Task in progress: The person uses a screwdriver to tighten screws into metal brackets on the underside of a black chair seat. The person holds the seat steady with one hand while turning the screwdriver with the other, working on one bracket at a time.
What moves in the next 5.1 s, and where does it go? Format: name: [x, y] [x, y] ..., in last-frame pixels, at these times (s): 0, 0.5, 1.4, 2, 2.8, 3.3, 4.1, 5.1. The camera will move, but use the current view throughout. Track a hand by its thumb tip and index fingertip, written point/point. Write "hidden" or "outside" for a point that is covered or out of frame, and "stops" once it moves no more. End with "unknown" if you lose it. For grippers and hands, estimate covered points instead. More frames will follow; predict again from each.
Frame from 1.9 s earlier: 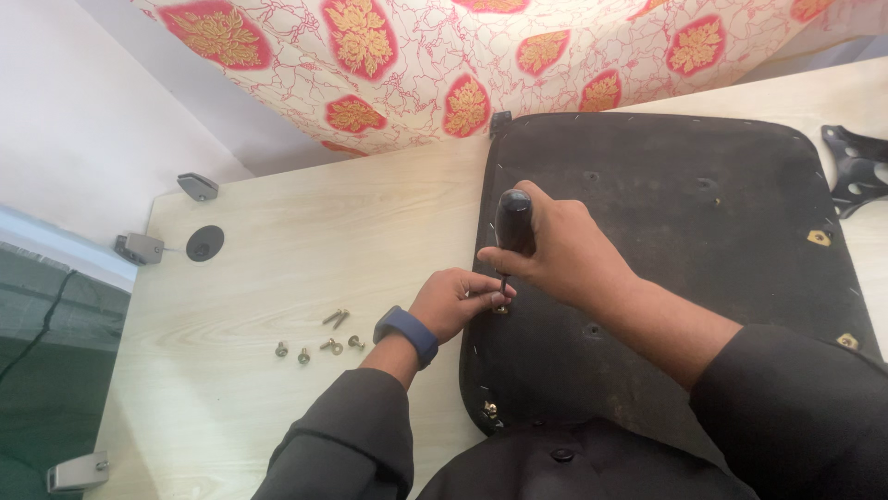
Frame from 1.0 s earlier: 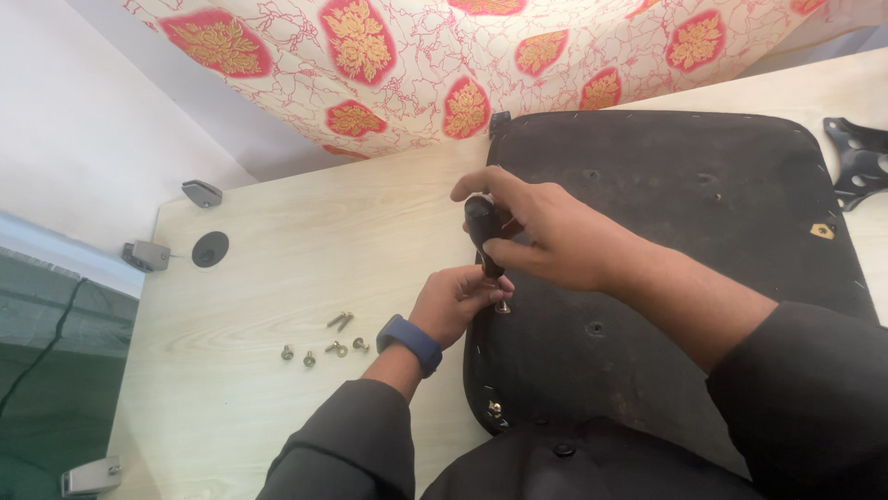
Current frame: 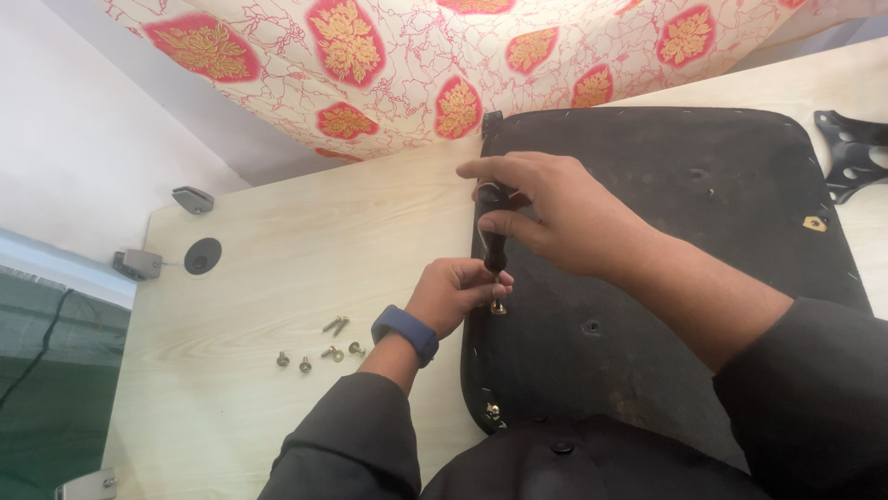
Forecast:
left hand: [501, 289]/[507, 282] [495, 289]/[503, 280] [511, 268]/[511, 253] [503, 269]/[499, 239] [491, 254]/[492, 231] [504, 261]/[501, 236] [499, 263]/[498, 233] [497, 262]/[497, 229]
right hand: [484, 222]/[459, 166] [490, 222]/[460, 180] [481, 224]/[471, 190] [488, 217]/[470, 188] [501, 203]/[480, 171] [489, 211]/[474, 175] [484, 216]/[472, 186] [491, 220]/[461, 178]

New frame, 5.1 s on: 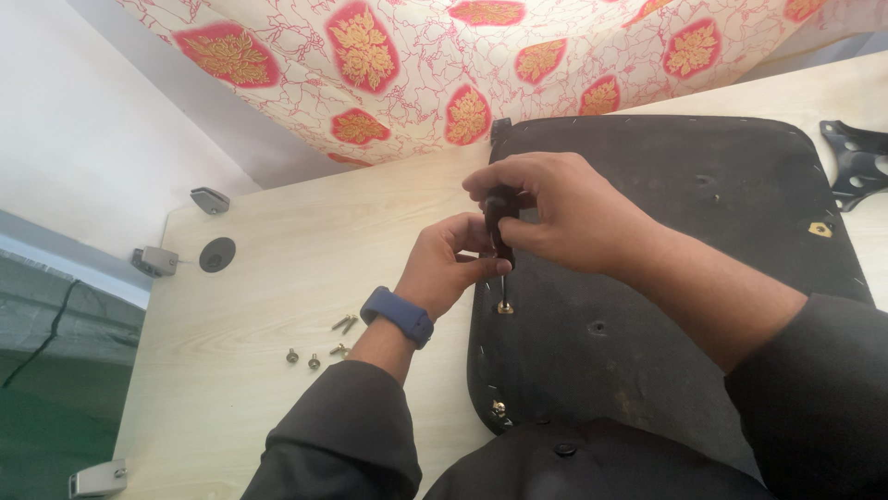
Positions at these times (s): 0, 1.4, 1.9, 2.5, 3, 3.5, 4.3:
left hand: [506, 267]/[506, 234] [507, 265]/[503, 237] [507, 266]/[500, 233] [501, 271]/[503, 249] [503, 274]/[502, 249] [505, 281]/[499, 251] [503, 277]/[495, 249]
right hand: [501, 224]/[473, 182] [489, 216]/[470, 182] [493, 216]/[476, 170] [496, 227]/[465, 197] [481, 224]/[468, 195] [488, 230]/[466, 200] [487, 229]/[468, 195]

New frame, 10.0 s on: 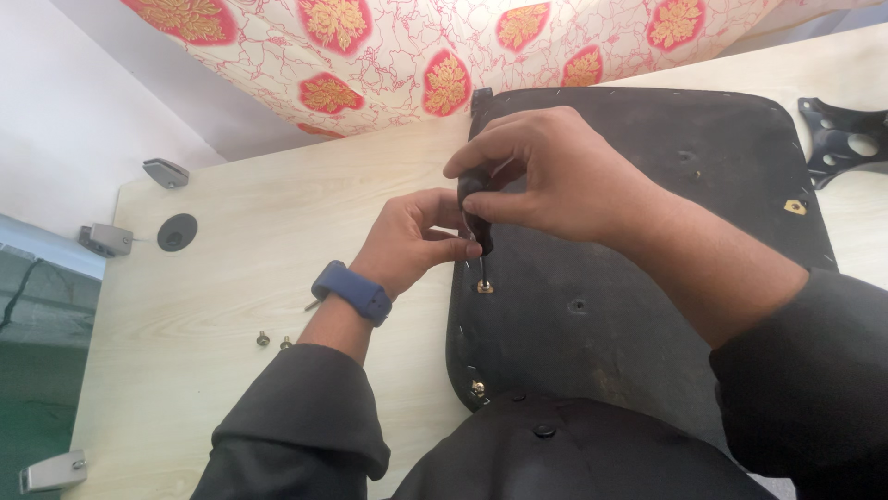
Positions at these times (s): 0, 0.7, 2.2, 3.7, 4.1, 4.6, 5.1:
right hand: [476, 195]/[454, 163] [473, 206]/[454, 167] [470, 206]/[447, 177] [490, 207]/[459, 183] [472, 210]/[448, 175] [471, 212]/[455, 179] [478, 203]/[455, 175]

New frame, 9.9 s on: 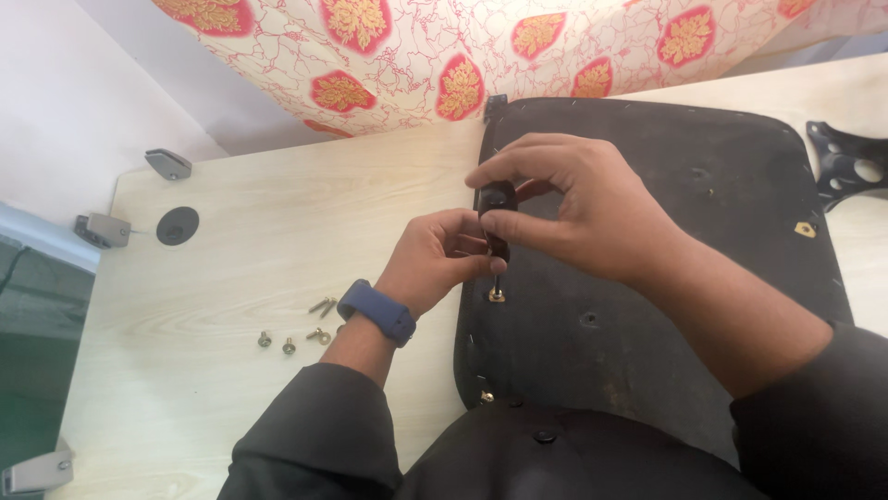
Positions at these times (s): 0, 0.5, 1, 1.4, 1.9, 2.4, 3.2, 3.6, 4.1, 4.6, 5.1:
small metal screw: [497, 293] [500, 295] [496, 298] [495, 299] [495, 289] [496, 271] [496, 270] [493, 270] [497, 275] stops
right hand: [492, 218]/[476, 181] [487, 223]/[477, 186] [490, 221]/[471, 182] [494, 215]/[470, 175] [494, 205]/[477, 166] [478, 201]/[473, 153] [488, 202]/[473, 163] [491, 216]/[477, 177] [500, 211]/[483, 168] [497, 201]/[483, 165] [497, 204]/[491, 180]

